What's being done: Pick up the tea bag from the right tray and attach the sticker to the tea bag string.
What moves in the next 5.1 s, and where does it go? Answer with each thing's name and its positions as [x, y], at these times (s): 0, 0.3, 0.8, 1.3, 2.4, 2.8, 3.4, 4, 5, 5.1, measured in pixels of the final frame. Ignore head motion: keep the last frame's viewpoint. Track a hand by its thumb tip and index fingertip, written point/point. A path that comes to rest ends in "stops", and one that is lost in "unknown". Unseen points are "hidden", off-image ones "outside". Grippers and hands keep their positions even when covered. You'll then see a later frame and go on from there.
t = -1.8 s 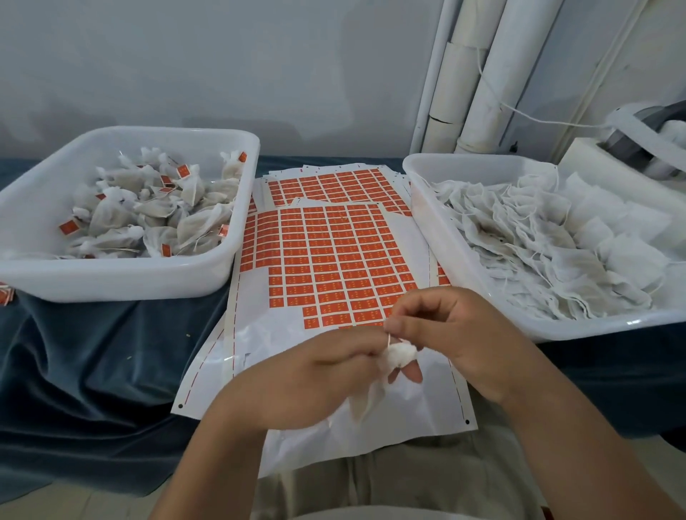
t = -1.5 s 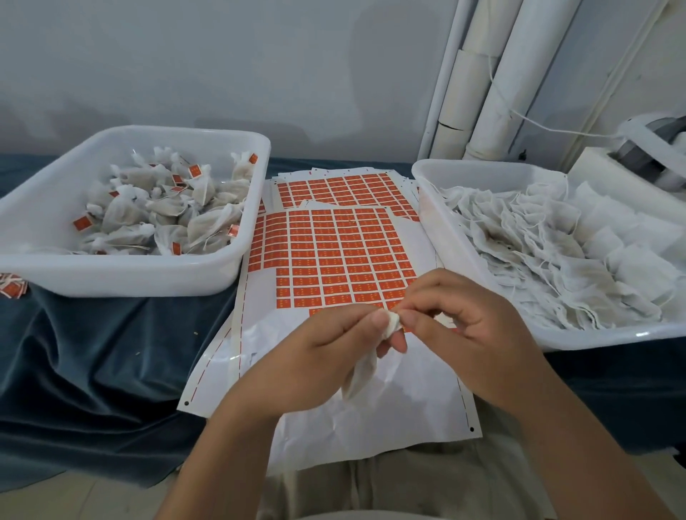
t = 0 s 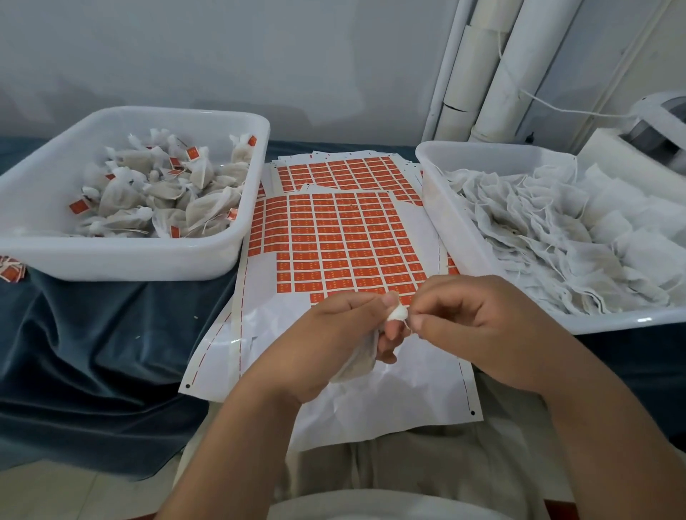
white tea bag with string: [364, 352] [361, 345] [366, 336] [389, 340] [379, 334] [384, 322] [445, 312] hidden hidden hidden
left hand: [402, 289]/[407, 339] [394, 285]/[400, 331] [383, 269]/[397, 318] [405, 281]/[424, 303] [385, 258]/[419, 274] [385, 268]/[400, 288] [379, 292]/[369, 269] [376, 338]/[351, 273] [357, 307]/[350, 305] [357, 303]/[352, 308]
right hand: [410, 321]/[404, 337] [398, 303]/[410, 308] [407, 294]/[405, 294] [424, 302]/[423, 310] [424, 274]/[417, 279] [421, 265]/[419, 266] [481, 232]/[483, 236] [370, 331]/[376, 296] [369, 307]/[371, 296] [372, 303]/[374, 308]

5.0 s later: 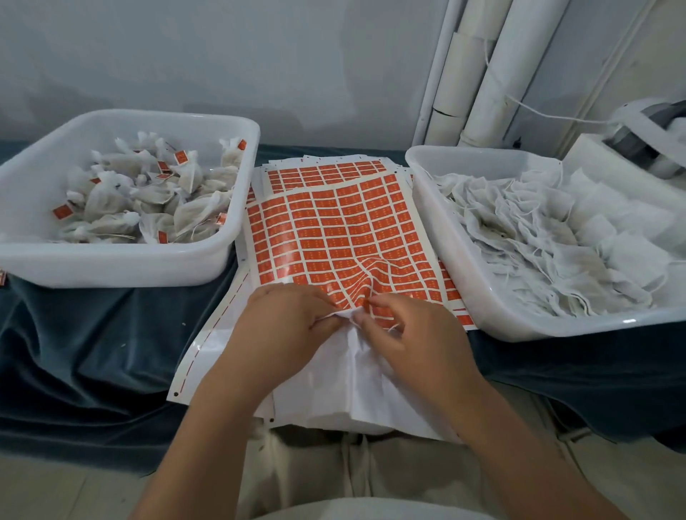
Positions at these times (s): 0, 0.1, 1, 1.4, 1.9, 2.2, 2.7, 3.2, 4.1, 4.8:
white tea bag with string: hidden hidden hidden hidden [435, 355] [421, 361] [404, 354] [356, 317] [380, 326] [382, 329]
sheet of orange stickers: [345, 294] [348, 293] [357, 291] [357, 287] [337, 294] stops
small orange sticker with white back: hidden hidden hidden hidden [405, 267] [394, 277] [362, 263] [363, 271] [391, 293] [395, 299]
left hand: [347, 312]/[341, 309] [348, 307]/[343, 313] [352, 302]/[369, 304] [352, 300]/[367, 299] [357, 279]/[353, 271] [374, 268]/[393, 278] [354, 262]/[361, 261] [351, 268]/[363, 273] [379, 283]/[382, 294] [388, 291]/[389, 297]
right hand: [359, 312]/[361, 300] [363, 308]/[365, 312] [380, 308]/[384, 330] [384, 300]/[381, 318] [423, 263]/[409, 268] [412, 274]/[397, 282] [413, 283]/[393, 275] [365, 308]/[357, 278] [403, 274]/[405, 248] [403, 275]/[402, 249]

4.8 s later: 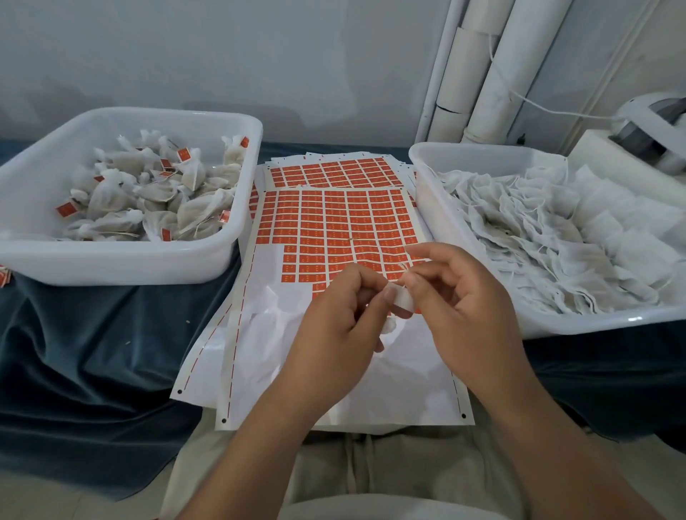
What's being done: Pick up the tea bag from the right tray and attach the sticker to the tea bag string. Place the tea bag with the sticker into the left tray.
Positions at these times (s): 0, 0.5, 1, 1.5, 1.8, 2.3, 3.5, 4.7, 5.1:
white tea bag with string: [387, 326] [355, 355] [347, 364] [350, 370] [344, 369] [343, 372] [342, 365] [175, 232] [175, 232]
small orange sticker with white back: [400, 296] [394, 293] [392, 295] [398, 299] [396, 302] [402, 309] [390, 288] [200, 224] [200, 224]
left hand: [393, 288]/[393, 294] [362, 266]/[394, 289] [381, 275]/[400, 293] [397, 286]/[409, 305] [391, 285]/[400, 305] [397, 296]/[401, 302] [377, 281]/[387, 286] [190, 150]/[189, 163] [323, 243]/[322, 265]
right hand: [408, 272]/[407, 246] [410, 269]/[410, 252] [408, 273]/[408, 262] [406, 274]/[407, 262] [402, 276]/[401, 257] [404, 279]/[393, 256] [388, 289]/[389, 307] [526, 241]/[527, 282] [542, 245]/[540, 292]

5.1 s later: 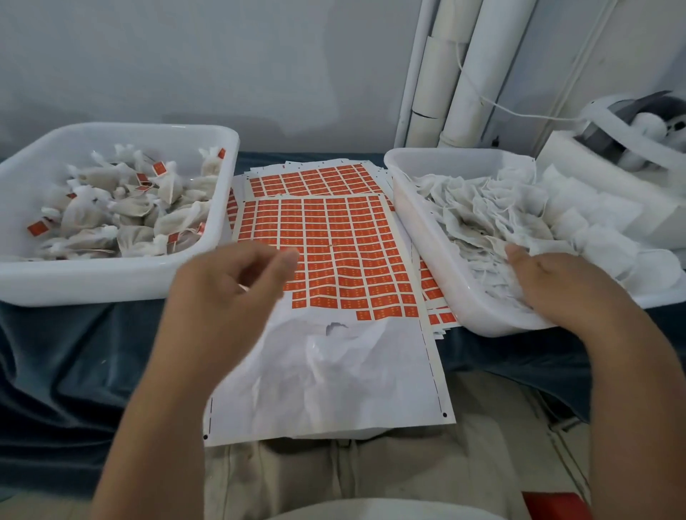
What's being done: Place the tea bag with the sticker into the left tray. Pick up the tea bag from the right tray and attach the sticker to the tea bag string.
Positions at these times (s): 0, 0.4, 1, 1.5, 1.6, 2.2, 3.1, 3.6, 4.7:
white tea bag with string: hidden [519, 244] [449, 282] [381, 330] [380, 330] [358, 333] [342, 325] [337, 310] [348, 375]
left hand: [293, 253]/[295, 273] [357, 297]/[357, 317] [452, 342]/[387, 245] [384, 300]/[407, 311] [389, 303]/[409, 310] [386, 317]/[387, 333] [348, 298]/[373, 313] [344, 283]/[371, 287] [371, 325]/[397, 367]
right hand: [511, 244]/[513, 289] [571, 224]/[564, 213] [507, 236]/[487, 212] [420, 260]/[417, 243] [416, 262]/[411, 238] [448, 244]/[445, 214] [416, 268]/[402, 271] [367, 306]/[359, 307] [367, 319]/[361, 327]

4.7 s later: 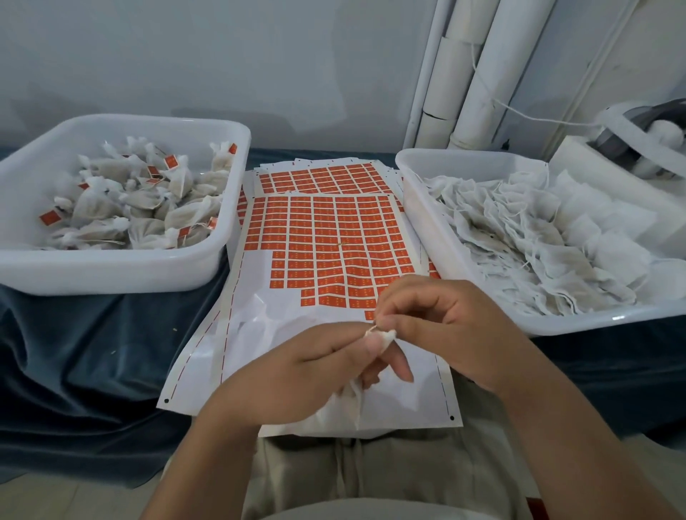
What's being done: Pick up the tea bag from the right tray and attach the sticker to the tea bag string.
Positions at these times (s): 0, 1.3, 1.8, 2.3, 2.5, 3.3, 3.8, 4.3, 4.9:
white tea bag with string: [359, 375] [334, 364] [333, 370] [330, 358] [328, 357] [366, 347] [366, 337] [356, 336] [348, 333]
left hand: [384, 326]/[409, 369] [361, 309]/[379, 359] [368, 309]/[370, 358] [358, 292]/[364, 338] [353, 291]/[360, 337] [367, 283]/[385, 320] [392, 298]/[390, 319] [367, 279]/[376, 302] [362, 286]/[365, 297]
right hand: [380, 319]/[373, 328] [383, 316]/[377, 318] [383, 324]/[363, 347] [378, 308]/[377, 306] [375, 311]/[372, 307] [397, 315]/[394, 323] [394, 311]/[394, 320] [397, 309]/[392, 320] [407, 295]/[411, 296]

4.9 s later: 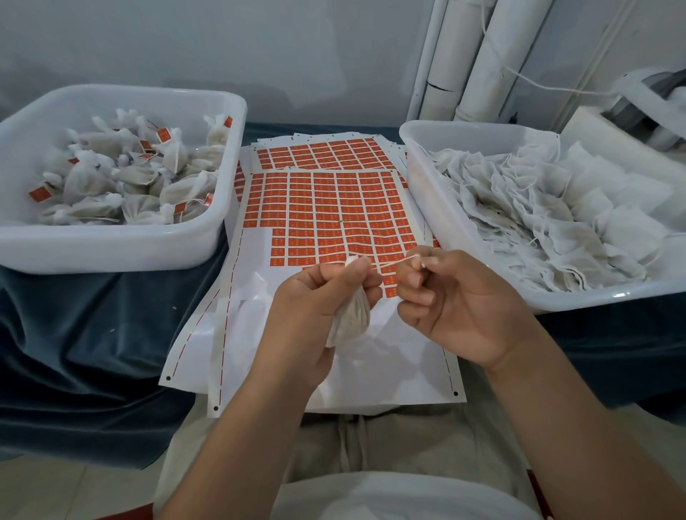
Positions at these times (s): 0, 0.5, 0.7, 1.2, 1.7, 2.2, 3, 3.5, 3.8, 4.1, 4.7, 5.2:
white tea bag with string: [352, 309] [358, 301] [370, 305] [367, 307] [377, 309] [458, 280] hidden hidden hidden hidden hidden hidden
left hand: [366, 260]/[369, 273] [362, 258]/[354, 251] [386, 265]/[383, 255] [370, 265]/[386, 279] [396, 279]/[397, 292] [320, 272]/[312, 254] [358, 305]/[348, 290] [358, 298]/[343, 288] [353, 290]/[351, 292] [358, 287]/[352, 284] [383, 279]/[392, 298] [350, 269]/[367, 274]
right hand: [413, 269]/[417, 270] [414, 254]/[414, 252] [407, 245]/[405, 248] [410, 247]/[417, 255] [418, 236]/[404, 235] [489, 207]/[475, 200] [373, 295]/[378, 303] [371, 293]/[376, 299] [371, 283]/[386, 289] [366, 287]/[373, 269] [394, 269]/[393, 277] [383, 270]/[393, 260]

